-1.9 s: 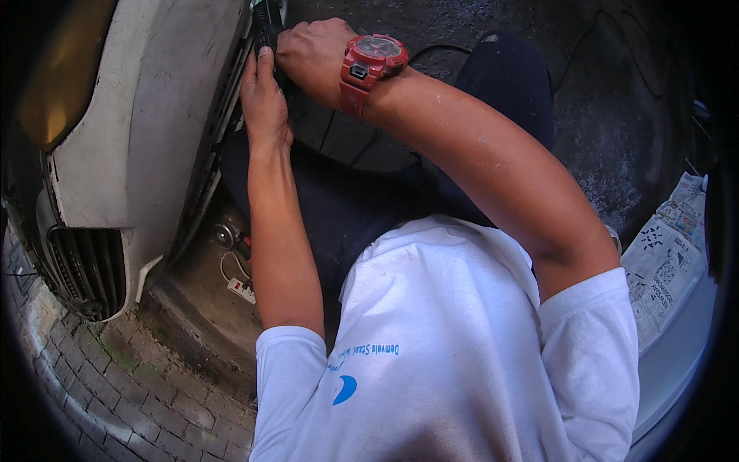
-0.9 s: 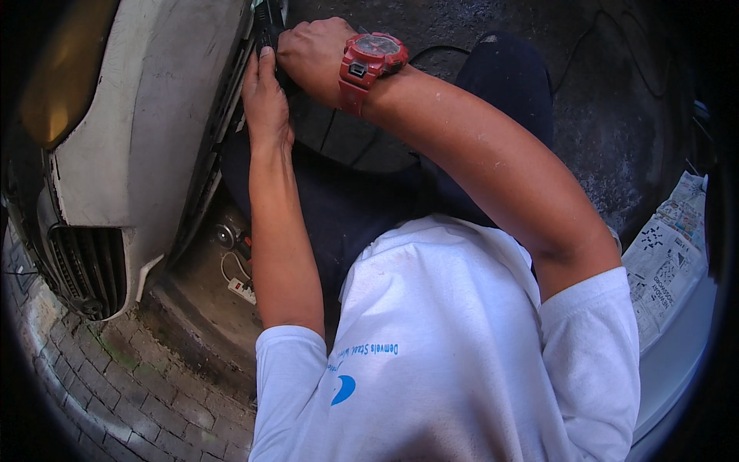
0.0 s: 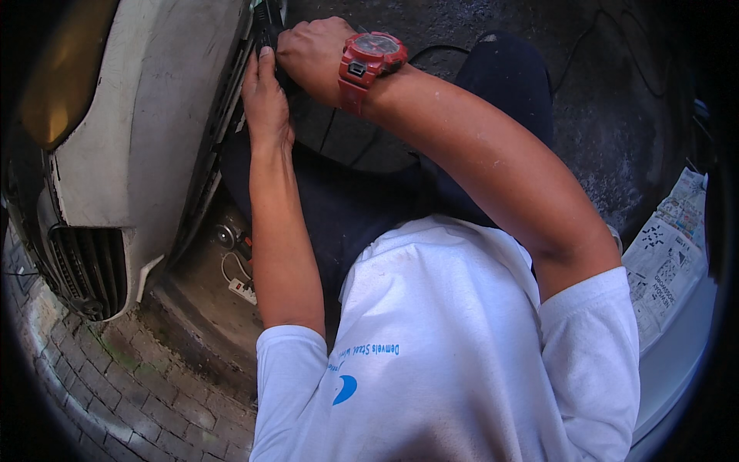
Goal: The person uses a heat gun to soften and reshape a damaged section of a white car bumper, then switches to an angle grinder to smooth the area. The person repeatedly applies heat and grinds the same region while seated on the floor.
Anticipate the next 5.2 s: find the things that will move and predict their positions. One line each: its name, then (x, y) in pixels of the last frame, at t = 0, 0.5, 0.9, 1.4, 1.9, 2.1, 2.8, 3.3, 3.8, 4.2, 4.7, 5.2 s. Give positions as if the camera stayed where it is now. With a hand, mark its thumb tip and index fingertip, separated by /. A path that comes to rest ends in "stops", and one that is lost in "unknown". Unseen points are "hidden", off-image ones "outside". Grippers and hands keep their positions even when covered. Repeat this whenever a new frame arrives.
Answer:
black corded heat gun (plastic welder): (275, 49) (275, 48) (274, 47) (274, 47) (274, 46) (274, 46) (271, 43) (271, 37) (278, 60) (272, 72) (266, 79) (267, 80)
left hand: (262, 49)/(275, 39) (263, 48)/(275, 38) (262, 49)/(274, 39) (262, 49)/(275, 39) (262, 49)/(274, 39) (262, 49)/(272, 41) (261, 51)/(275, 39) (262, 51)/(277, 40) (254, 56)/(268, 50) (248, 63)/(260, 57) (244, 69)/(255, 62) (246, 71)/(253, 63)
right hand: (299, 64)/(293, 55) (298, 62)/(294, 55) (300, 63)/(295, 51) (304, 62)/(294, 50) (300, 62)/(292, 51) (299, 61)/(294, 51) (295, 64)/(293, 54) (288, 57)/(291, 41) outside outside outside outside

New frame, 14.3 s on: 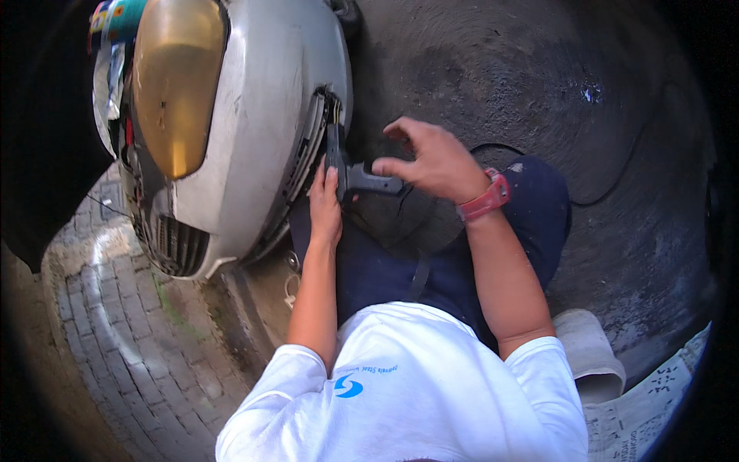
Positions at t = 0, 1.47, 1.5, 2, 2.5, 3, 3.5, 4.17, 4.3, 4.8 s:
black corded heat gun (plastic welder): (345, 171) (457, 110) (457, 110) (455, 108) (454, 128) (456, 136) (465, 137) (460, 116) (457, 116) (448, 153)
left hand: (332, 168)/(334, 154) (370, 104)/(342, 93) (371, 104)/(342, 92) (369, 96)/(345, 86) (308, 86)/(290, 43) unknown
right hand: (384, 162)/(389, 127) (443, 131)/(453, 125) (443, 131)/(453, 126) (438, 130)/(450, 123) (430, 122)/(436, 124) (437, 109)/(442, 117) (449, 103)/(455, 109) (440, 127)/(448, 122) (435, 131)/(445, 123) (429, 165)/(442, 149)

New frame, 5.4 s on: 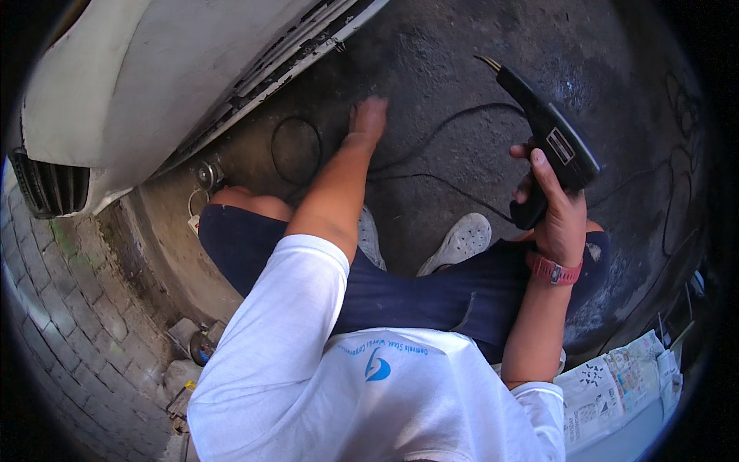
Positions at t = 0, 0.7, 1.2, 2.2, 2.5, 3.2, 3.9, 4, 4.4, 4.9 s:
black corded heat gun (plastic welder): (554, 144) (575, 149) (595, 173) (597, 162) (593, 160) (593, 152) (589, 147) (588, 146) (586, 131) (584, 103)
left hand: (379, 109)/(384, 107) (332, 81)/(334, 86) (300, 53)/(309, 61) (339, 26)/(354, 46) outside/(381, 18) outside outside outside (358, 166)/(346, 137) (267, 203)/(265, 191)
right hand: (539, 151)/(540, 129) (555, 136)/(544, 116) (593, 138)/(577, 129) (584, 160)/(568, 141) (581, 163)/(564, 141) (584, 152)/(567, 134) (581, 145)/(565, 126) (579, 143)/(563, 125) (574, 130)/(563, 119) (569, 97)/(564, 95)

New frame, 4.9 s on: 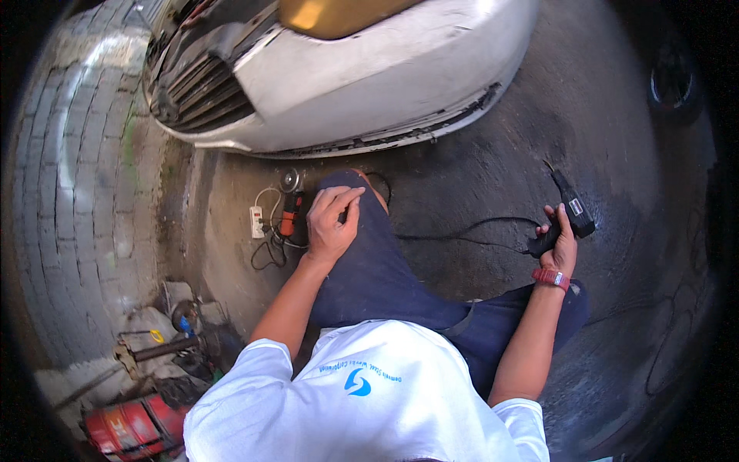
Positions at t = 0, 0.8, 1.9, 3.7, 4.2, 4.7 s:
black corded heat gun (plastic welder): (573, 211) (540, 195) (466, 230) (400, 208) (200, 203) (93, 194)
left hand: (355, 201)/(360, 193) (308, 233)/(306, 226) (334, 158)/(339, 167) (245, 232)/(238, 223) (189, 341)/(195, 340) (185, 364)/(193, 364)
right hand: (561, 205)/(560, 205) (528, 202)/(534, 201) (455, 248)/(463, 234) (402, 237)/(420, 211) (186, 244)/(213, 205) (88, 221)/(95, 197)

